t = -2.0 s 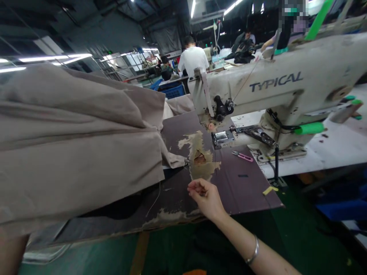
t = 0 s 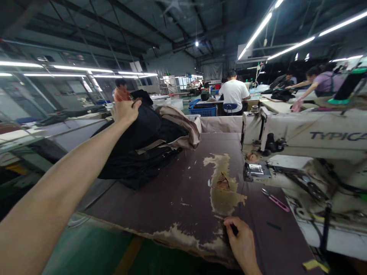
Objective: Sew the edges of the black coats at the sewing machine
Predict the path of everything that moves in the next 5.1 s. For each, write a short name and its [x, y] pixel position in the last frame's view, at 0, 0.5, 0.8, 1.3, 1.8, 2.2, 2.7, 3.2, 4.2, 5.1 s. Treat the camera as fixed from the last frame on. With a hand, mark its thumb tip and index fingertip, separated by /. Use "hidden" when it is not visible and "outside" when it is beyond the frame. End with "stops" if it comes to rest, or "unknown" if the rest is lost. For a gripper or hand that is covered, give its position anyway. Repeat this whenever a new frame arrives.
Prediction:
black coat with beige lining and gold snaps: [146, 131] [138, 133] [158, 163] [202, 228] [205, 246] [215, 264] [216, 256] [218, 249] [217, 248] [212, 251]
left hand: [142, 104]/[138, 109] [127, 60]/[121, 77] unknown
right hand: [230, 225]/[225, 225] [230, 223]/[226, 223] [229, 216]/[227, 210] [218, 255]/[220, 220] [209, 250]/[218, 231] [261, 259]/[263, 240] [242, 218]/[239, 210] [241, 235]/[251, 244] [250, 248]/[243, 242] [244, 253]/[248, 263]

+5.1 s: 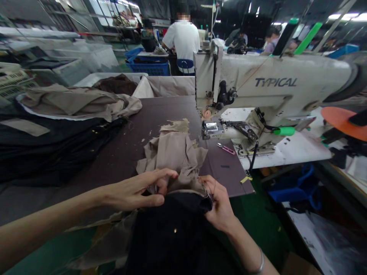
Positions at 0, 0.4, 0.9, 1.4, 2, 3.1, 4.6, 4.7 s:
left hand: [165, 199]/[177, 182] [176, 190]/[178, 189] [169, 189]/[178, 196] [181, 190]/[181, 184] [190, 195]/[190, 188] [192, 193]/[182, 189] [197, 185]/[193, 178] [198, 185]/[194, 178]
right hand: [200, 198]/[203, 203] [209, 187]/[208, 192] [204, 189]/[206, 193] [202, 188]/[206, 187] [198, 199]/[202, 186] [197, 179]/[199, 176] unknown

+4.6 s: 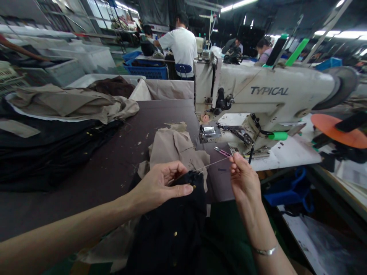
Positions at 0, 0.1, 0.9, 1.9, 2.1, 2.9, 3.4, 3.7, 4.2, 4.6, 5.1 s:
black coat with beige lining and gold snaps: [171, 210] [172, 210] [172, 212] [167, 218] [166, 218] [167, 227] [169, 225] [169, 225] [171, 219] [172, 223] [173, 223]
left hand: [195, 188]/[191, 181] [196, 188]/[192, 182] [189, 184]/[189, 181] [197, 179]/[188, 185] [198, 177]/[188, 183] [176, 196]/[185, 195] [181, 189]/[188, 190] [187, 189]/[193, 189] [207, 224]/[203, 227] [188, 187]/[193, 185] [183, 200]/[192, 198]

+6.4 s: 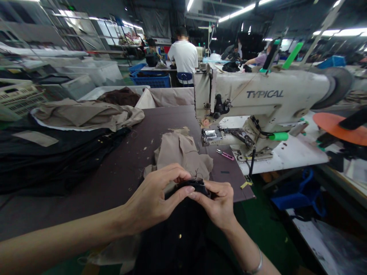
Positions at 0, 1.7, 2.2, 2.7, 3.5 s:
black coat with beige lining and gold snaps: [174, 219] hidden [179, 156] [180, 147] [157, 144]

